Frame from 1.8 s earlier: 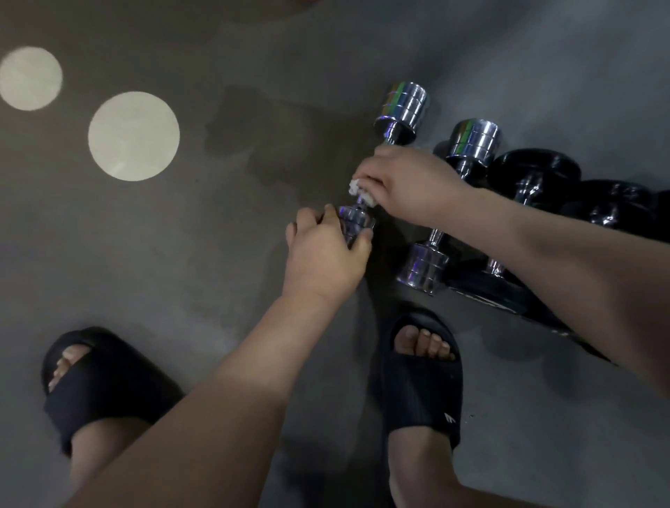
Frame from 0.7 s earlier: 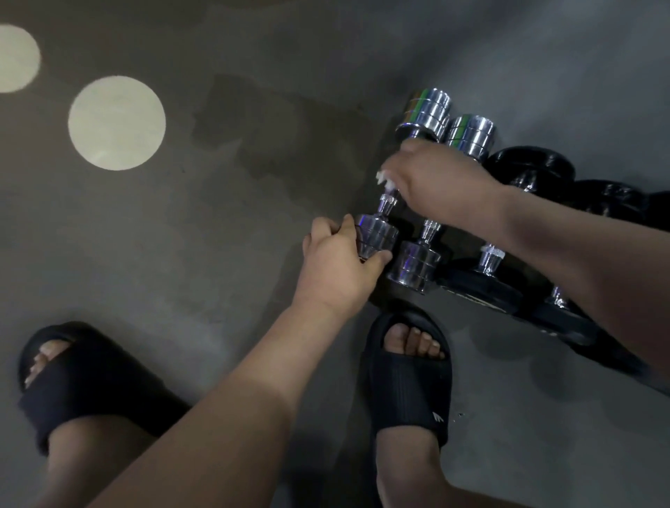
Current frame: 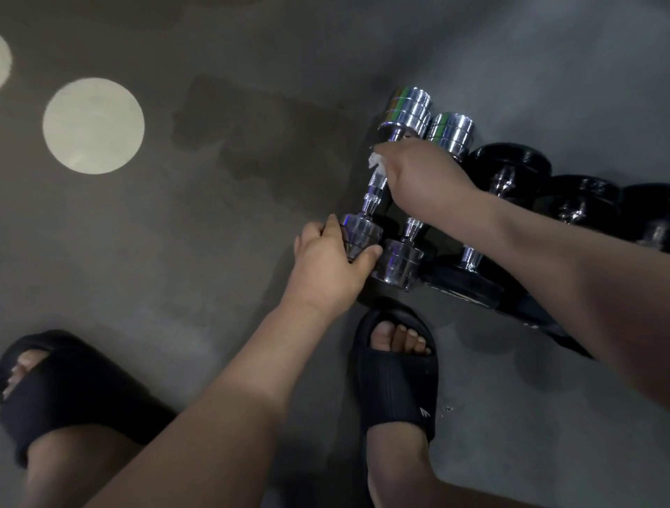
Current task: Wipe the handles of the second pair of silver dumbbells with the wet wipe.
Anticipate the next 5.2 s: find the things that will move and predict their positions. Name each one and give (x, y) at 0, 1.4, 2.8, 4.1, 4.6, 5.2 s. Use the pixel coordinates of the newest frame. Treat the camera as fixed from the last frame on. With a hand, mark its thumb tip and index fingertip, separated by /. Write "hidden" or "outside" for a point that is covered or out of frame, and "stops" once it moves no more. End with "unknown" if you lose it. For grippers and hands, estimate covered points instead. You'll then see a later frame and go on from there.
crumpled white wet wipe: (377, 162) (374, 186) (396, 168) (380, 212) (402, 168) (367, 196)
left hand: (372, 244)/(332, 217) (354, 191)/(363, 162) (399, 163)/(385, 171) (385, 216)/(363, 213) (411, 164)/(386, 171) (362, 205)/(354, 203)
right hand: (395, 171)/(380, 166) (387, 201)/(385, 178) (398, 220)/(411, 224) (360, 281)/(386, 249) (390, 236)/(407, 247) (394, 225)/(409, 243)

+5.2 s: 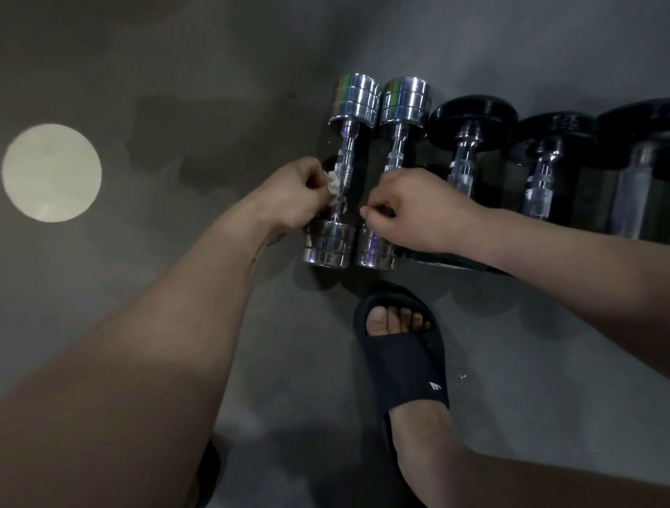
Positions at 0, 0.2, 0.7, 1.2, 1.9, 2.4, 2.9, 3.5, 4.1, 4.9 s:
small silver dumbbell: (342, 172) (342, 172) (342, 172) (342, 172) (341, 174) (293, 165) (285, 163) (289, 164) (291, 165) (293, 158)
crumpled white wet wipe: (332, 183) (338, 203) (343, 211) (338, 208) (336, 211) (280, 200) (275, 187) (289, 178) (288, 138) (286, 155)
left hand: (331, 194)/(319, 194) (335, 213)/(325, 209) (323, 216)/(336, 218) (315, 215)/(331, 208) (345, 244)/(310, 233) (270, 226)/(271, 238) (268, 225)/(259, 248) (276, 228)/(258, 253) (279, 229)/(263, 247) (286, 236)/(269, 244)
right hand: (363, 208)/(383, 223) (366, 200)/(387, 216) (366, 192)/(359, 189) (360, 195)/(353, 198) (360, 207)/(346, 206) (292, 201)/(292, 197) (273, 180)/(291, 181) (303, 171)/(300, 157) (290, 136)/(288, 133) (292, 151)/(295, 153)

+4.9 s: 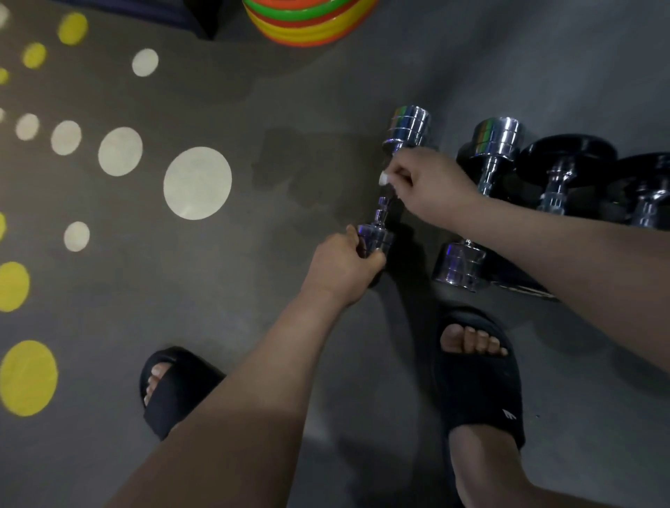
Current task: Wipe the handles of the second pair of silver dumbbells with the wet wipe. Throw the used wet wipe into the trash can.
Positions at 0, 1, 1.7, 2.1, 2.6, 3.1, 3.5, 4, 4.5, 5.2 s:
small silver dumbbell: (389, 182) (392, 184) (393, 182) (429, 198) (429, 199) (423, 183) stops
crumpled white wet wipe: (384, 179) (391, 179) (385, 218) (430, 183) (421, 203) (432, 242) (550, 190) hidden hidden outside
left hand: (377, 248)/(359, 253) (380, 248)/(352, 224) (381, 252)/(354, 234) (410, 253)/(396, 239) (413, 252)/(398, 237) (366, 288)/(376, 273) (415, 259)/(415, 233) unknown
right hand: (391, 176)/(392, 178) (398, 174)/(400, 170) (391, 219)/(394, 218) (432, 187)/(430, 179) (431, 199)/(431, 207) (437, 238)/(445, 248) (586, 172)/(572, 189) unknown

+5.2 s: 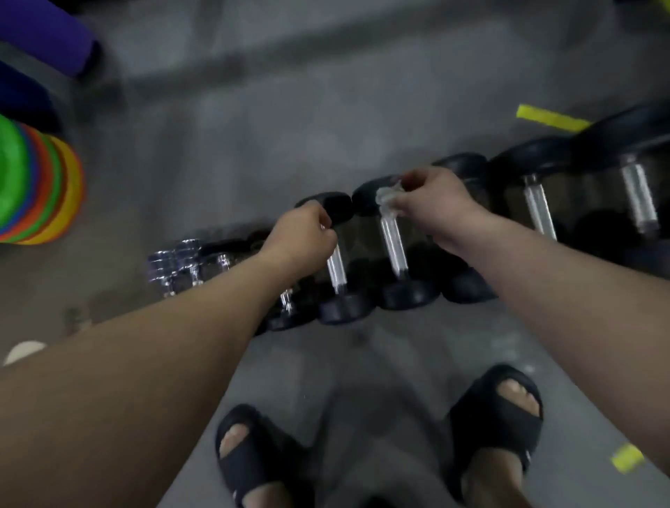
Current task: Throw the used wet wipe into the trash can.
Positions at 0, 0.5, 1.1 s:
crumpled white wet wipe: (388, 200) outside hidden
left hand: (327, 230)/(328, 226) outside unknown
right hand: (383, 202)/(389, 191) outside unknown

